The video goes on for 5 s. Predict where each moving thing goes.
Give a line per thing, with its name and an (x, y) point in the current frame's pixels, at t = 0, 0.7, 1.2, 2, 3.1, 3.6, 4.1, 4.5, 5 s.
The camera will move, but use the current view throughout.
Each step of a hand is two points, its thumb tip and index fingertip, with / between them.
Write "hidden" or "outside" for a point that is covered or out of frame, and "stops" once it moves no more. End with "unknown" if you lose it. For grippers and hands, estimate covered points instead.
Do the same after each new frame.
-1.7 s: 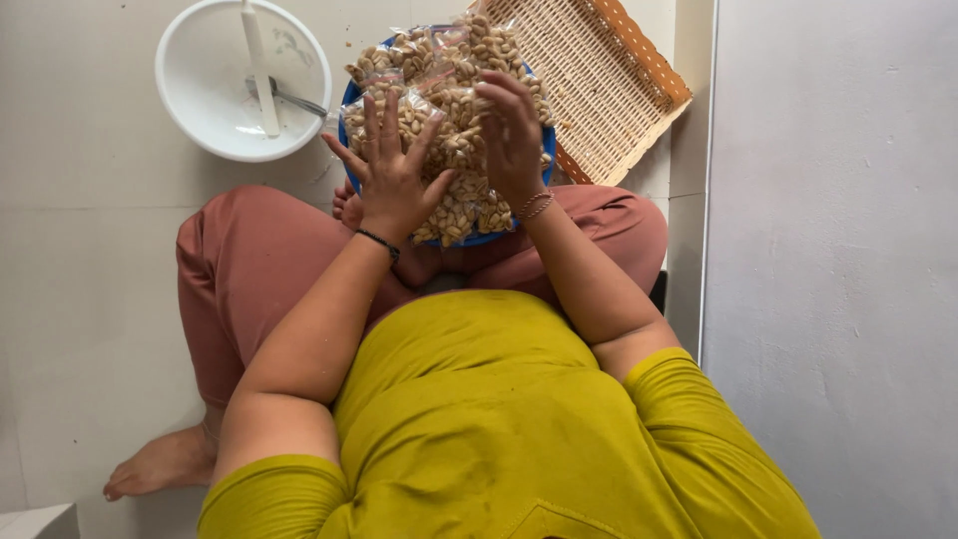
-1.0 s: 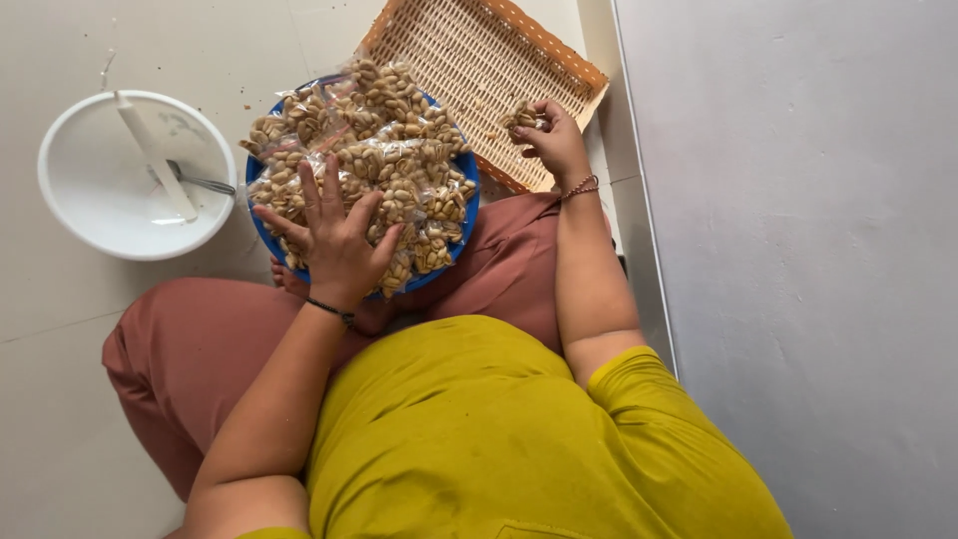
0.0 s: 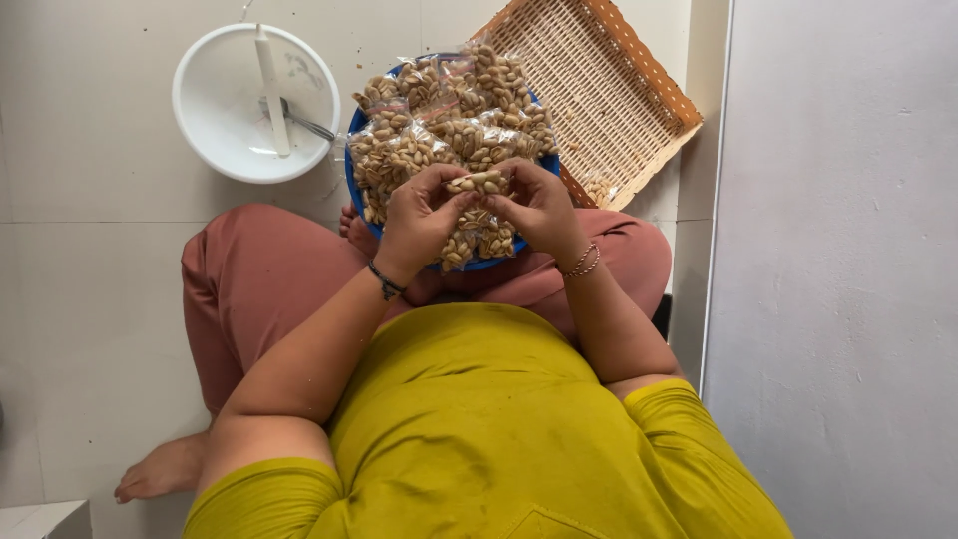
small clear packet of peanuts: (476, 183) (480, 185) (496, 183) (608, 144) (586, 165) (594, 163) stops
left hand: (470, 193)/(471, 179) (473, 196)/(468, 183) (490, 198)/(481, 189) (437, 175)/(438, 165) (433, 173)/(438, 168) (443, 177)/(445, 170) (471, 191)/(464, 167) (482, 140)/(488, 123) (475, 149)/(474, 130)
right hand: (482, 201)/(488, 185) (489, 195)/(492, 192) (485, 191)/(486, 184) (622, 131)/(623, 141) (598, 171)/(604, 175) (500, 164)/(519, 165) (516, 163)/(531, 169) (508, 162)/(523, 135) (501, 146)/(513, 139)

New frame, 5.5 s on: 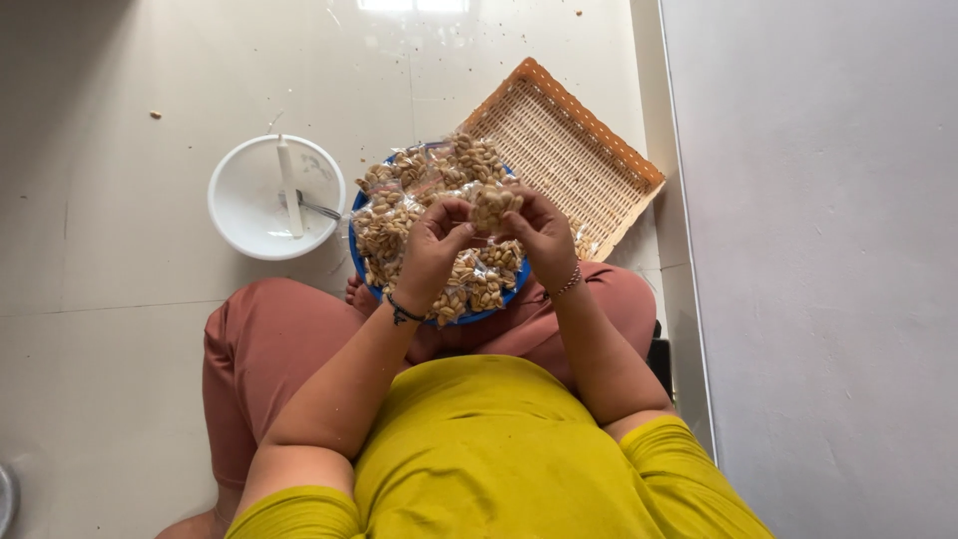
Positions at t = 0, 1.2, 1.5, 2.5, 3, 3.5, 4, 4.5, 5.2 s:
small clear packet of peanuts: (493, 207) (592, 203) (588, 219) stops
small clear packet of peanuts: hidden hidden hidden (476, 240) (466, 212) (467, 206) (460, 197) (466, 209) (457, 200)
left hand: (474, 223)/(473, 212) (446, 214)/(443, 196) (455, 219)/(450, 204) (488, 257)/(482, 226) (463, 218)/(457, 208) (465, 213)/(463, 204) (462, 211)/(459, 200) (464, 214)/(458, 199) (466, 215)/(459, 192)
right hand: (509, 213)/(509, 192) (598, 210)/(608, 201) (593, 215)/(606, 207) (489, 232)/(480, 227) (462, 230)/(468, 220) (465, 228)/(478, 213) (439, 239)/(450, 236) (454, 225)/(466, 212) (452, 231)/(465, 217)

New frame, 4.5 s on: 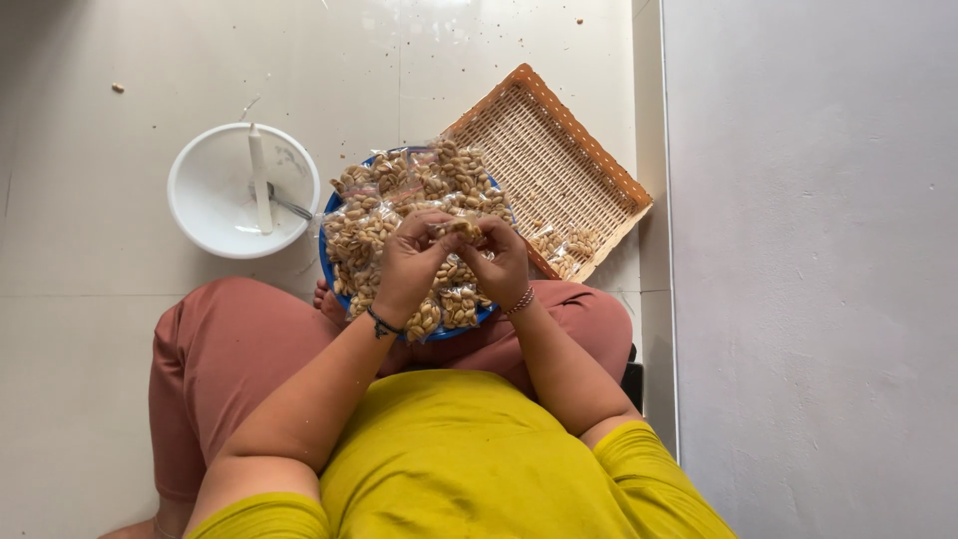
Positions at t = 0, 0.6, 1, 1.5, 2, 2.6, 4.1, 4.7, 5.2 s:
small clear packet of peanuts: (464, 229) (455, 219) (450, 225) (455, 235) (460, 232) (453, 236) (580, 183) (581, 217) (577, 210)
left hand: (462, 234)/(457, 218) (463, 236)/(457, 211) (448, 227)/(447, 217) (469, 246)/(460, 232) (466, 242)/(461, 237) (466, 246)/(461, 238) (422, 223)/(413, 193) (416, 215)/(415, 196) (408, 215)/(407, 198)
right hand: (451, 243)/(463, 231) (447, 250)/(462, 237) (455, 247)/(464, 221) (459, 245)/(463, 235) (463, 248)/(466, 233) (465, 250)/(467, 235) (595, 187)/(596, 182) (596, 227)/(605, 217) (487, 229)/(484, 218)

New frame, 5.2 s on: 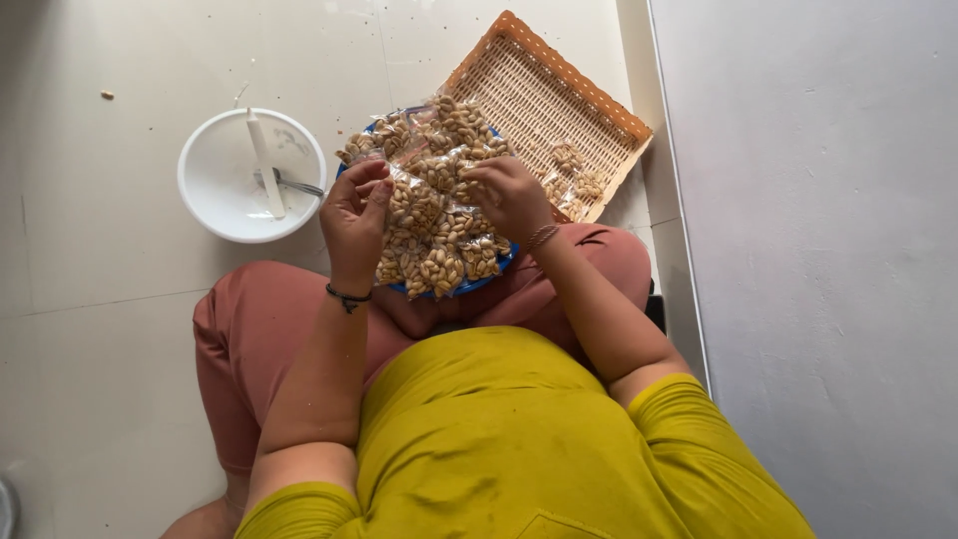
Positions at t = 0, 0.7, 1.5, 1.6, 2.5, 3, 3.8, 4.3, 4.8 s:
small clear packet of peanuts: (467, 187) (453, 191) (457, 193) (463, 200) (574, 151) (562, 154) (599, 170) (593, 164) (597, 185)
small clear packet of peanuts: hidden (324, 273) (324, 273) (324, 273) (310, 244) (310, 238) (306, 217) (495, 177) (498, 196)
left hand: (385, 180)/(382, 163) (453, 222)/(433, 182) (449, 202)/(441, 182) (444, 202)/(447, 186) (298, 241)/(274, 261) (306, 246)/(297, 252) (301, 271)/(317, 271) (430, 209)/(445, 211) (477, 215)/(461, 213)
right hand: (472, 187)/(467, 175) (453, 199)/(466, 173) (481, 204)/(461, 159) (492, 166)/(454, 154) (588, 137)/(582, 131) (573, 134)/(568, 136) (604, 167)/(608, 161) (574, 153)/(580, 137) (474, 209)/(472, 188)

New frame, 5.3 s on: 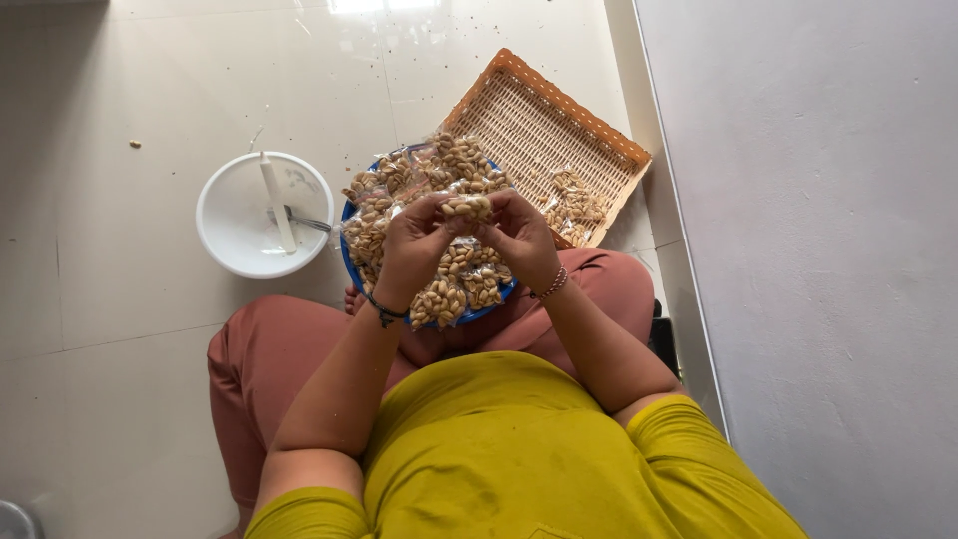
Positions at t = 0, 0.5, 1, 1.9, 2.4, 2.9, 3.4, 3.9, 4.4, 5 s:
small clear packet of peanuts: (467, 207) (480, 210) (470, 211) (471, 204) (472, 214) (464, 210) (468, 208) (464, 215) (479, 207) (559, 187)
left hand: (470, 217)/(465, 203) (467, 221)/(468, 215) (472, 223)/(464, 209) (462, 220)/(451, 201) (473, 223)/(469, 204) (456, 212)/(453, 209) (465, 217)/(451, 206) (460, 228)/(457, 200) (481, 231)/(461, 185) (417, 196)/(407, 178)
right hand: (471, 226)/(475, 208) (489, 215)/(485, 221) (477, 224)/(477, 205) (486, 221)/(488, 201) (474, 225)/(478, 212) (467, 230)/(475, 216) (472, 218)/(482, 208) (477, 229)/(487, 204) (478, 216)/(484, 207) (566, 195)/(572, 196)

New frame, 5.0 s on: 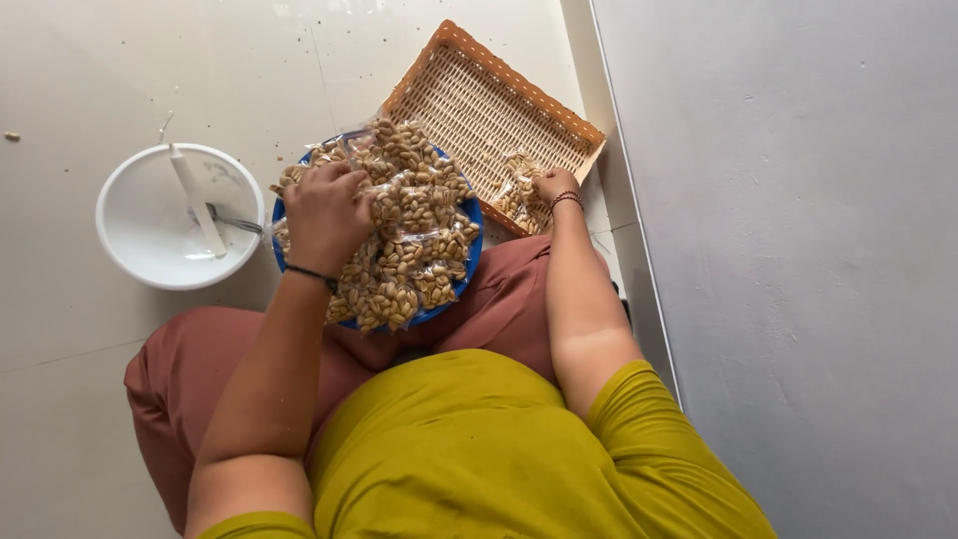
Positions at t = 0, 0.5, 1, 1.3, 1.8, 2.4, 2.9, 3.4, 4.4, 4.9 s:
small clear packet of peanuts: (525, 177) (531, 189) (536, 203) (536, 203) (536, 203) (536, 203) (536, 203) (536, 203) (536, 203) hidden
small clear packet of peanuts: hidden hidden (410, 195) (425, 200) (432, 202) (423, 220) (429, 220) (404, 202) (424, 214) (502, 141)
left hand: (376, 196)/(365, 177) (374, 220)/(369, 208) (412, 211)/(390, 195) (422, 215)/(408, 189) (423, 224)/(404, 198) (424, 232)/(417, 214) (422, 232)/(421, 214) (410, 218)/(405, 197) (412, 222)/(413, 213) (355, 202)/(351, 186)
right hand: (534, 184)/(539, 184) (535, 174)/(544, 171) (460, 193)/(457, 160) (428, 218)/(433, 198) (440, 215)/(445, 206) (420, 230)/(424, 197) (428, 233)/(426, 210) (404, 242)/(404, 212) (429, 222)/(428, 204) (500, 140)/(506, 133)

